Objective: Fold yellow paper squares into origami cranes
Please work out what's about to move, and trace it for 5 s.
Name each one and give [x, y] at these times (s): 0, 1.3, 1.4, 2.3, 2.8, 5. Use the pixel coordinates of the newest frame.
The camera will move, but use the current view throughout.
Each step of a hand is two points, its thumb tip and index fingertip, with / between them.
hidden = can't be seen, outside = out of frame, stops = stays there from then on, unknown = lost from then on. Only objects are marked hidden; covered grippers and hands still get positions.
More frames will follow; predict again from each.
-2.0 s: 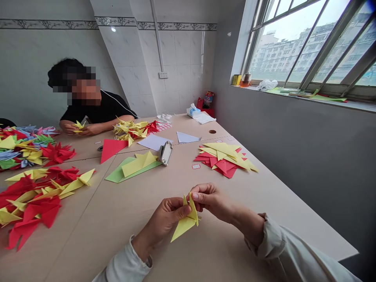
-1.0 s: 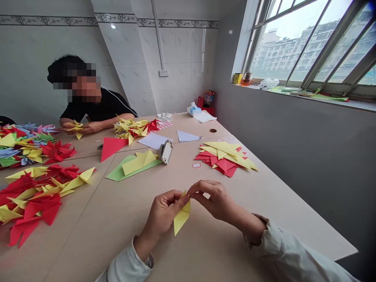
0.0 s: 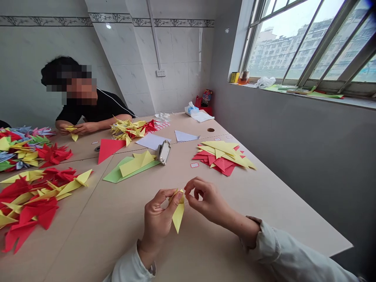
yellow origami crane: [178, 212] [179, 211] [180, 213] [180, 215] [157, 195] outside
yellow paper square: [222, 146] [222, 146] [222, 146] [222, 146] [222, 146] [199, 163]
left hand: [181, 196]/[181, 195] [183, 195]/[184, 192] [183, 196]/[185, 192] [184, 196]/[185, 196] [154, 182]/[154, 184] unknown
right hand: [190, 197]/[186, 197] [193, 197]/[191, 196] [192, 197]/[190, 197] [187, 195]/[189, 198] [191, 193]/[193, 195] [214, 174]/[214, 176]

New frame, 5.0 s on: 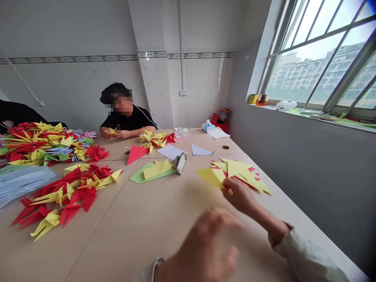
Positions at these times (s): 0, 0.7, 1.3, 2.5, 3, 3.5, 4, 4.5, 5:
yellow paper square: [213, 177] [199, 211] [191, 200] [191, 201] [192, 199] [192, 198] [192, 198] [192, 202] [192, 202]
right hand: [227, 190]/[226, 192] [219, 231]/[206, 226] [209, 205]/[214, 207] [209, 205]/[208, 205] [209, 204]/[209, 183] [212, 207]/[207, 187] [212, 213]/[204, 213] [214, 213]/[196, 217] [201, 216]/[180, 212]

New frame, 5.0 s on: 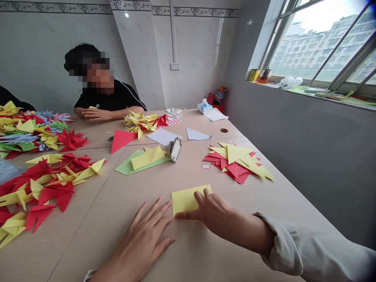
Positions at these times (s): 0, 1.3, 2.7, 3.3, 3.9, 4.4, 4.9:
yellow paper square: [190, 201] [199, 192] [195, 186] [196, 185] [198, 184] [200, 184] [200, 187]
left hand: [171, 237]/[179, 214] [194, 211]/[197, 195] [202, 216]/[202, 197] [213, 239]/[201, 197] [203, 237]/[193, 200] [197, 209]/[193, 198] [194, 197]/[193, 197]
right hand: [201, 210]/[176, 209] [208, 200]/[201, 193] [203, 188]/[207, 193] [205, 190]/[195, 191] [202, 195]/[188, 193] [219, 181]/[214, 177] [208, 178]/[206, 170]

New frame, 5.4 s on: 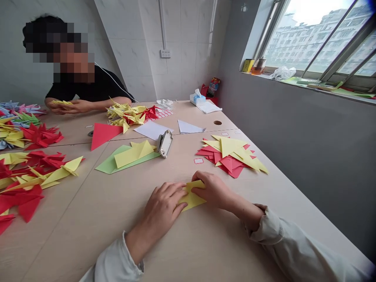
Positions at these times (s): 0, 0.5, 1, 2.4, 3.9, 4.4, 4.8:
yellow paper square: [192, 195] [188, 199] [188, 199] [191, 206] [212, 196] [209, 198] [192, 187]
left hand: [184, 201]/[189, 192] [186, 203]/[188, 194] [185, 203]/[190, 190] [189, 200]/[191, 191] [194, 198]/[196, 185] [195, 204]/[200, 196] [183, 186]/[187, 183]
right hand: [197, 188]/[195, 186] [199, 200]/[191, 199] [209, 202]/[194, 201] [205, 198]/[206, 195] [197, 197]/[197, 193] [197, 195]/[192, 189] [210, 192]/[200, 167]

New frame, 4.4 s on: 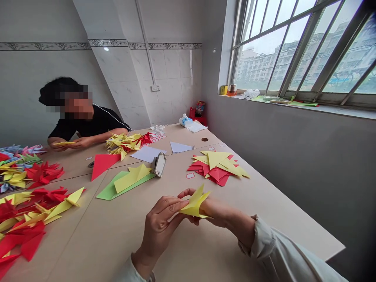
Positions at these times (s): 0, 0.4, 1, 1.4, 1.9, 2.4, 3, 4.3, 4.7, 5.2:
yellow paper square: [196, 204] [181, 195] [180, 201] [187, 195] [182, 208] [180, 211] [186, 198] [181, 190] [180, 197] [188, 191]
left hand: [185, 210]/[188, 202] [174, 196]/[178, 194] [180, 202]/[182, 197] [178, 199]/[181, 204] [176, 199]/[183, 202] [172, 197]/[175, 205] [184, 204]/[182, 212] [180, 198]/[183, 201] [180, 199]/[180, 202] [183, 201]/[182, 211]
right hand: [186, 202]/[182, 198] [192, 196]/[185, 178] [189, 204]/[183, 185] [189, 193]/[191, 196] [183, 206]/[189, 208] [180, 210]/[186, 211] [187, 196]/[190, 195] [184, 196]/[186, 201] [183, 197]/[181, 200] [190, 185]/[188, 182]

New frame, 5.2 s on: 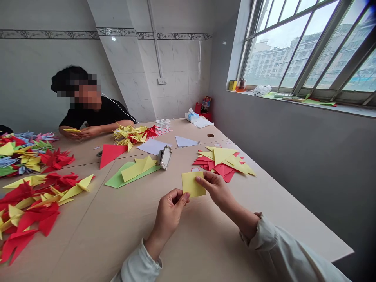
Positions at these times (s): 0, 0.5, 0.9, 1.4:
yellow paper square: [193, 184] [183, 179] [184, 179] [188, 183]
left hand: [189, 193]/[187, 203] [181, 188]/[180, 196] [179, 186]/[180, 191] [180, 187]/[178, 184]
right hand: [197, 178]/[194, 176] [190, 190]/[190, 171] [193, 190]/[191, 193] [190, 198]/[190, 199]

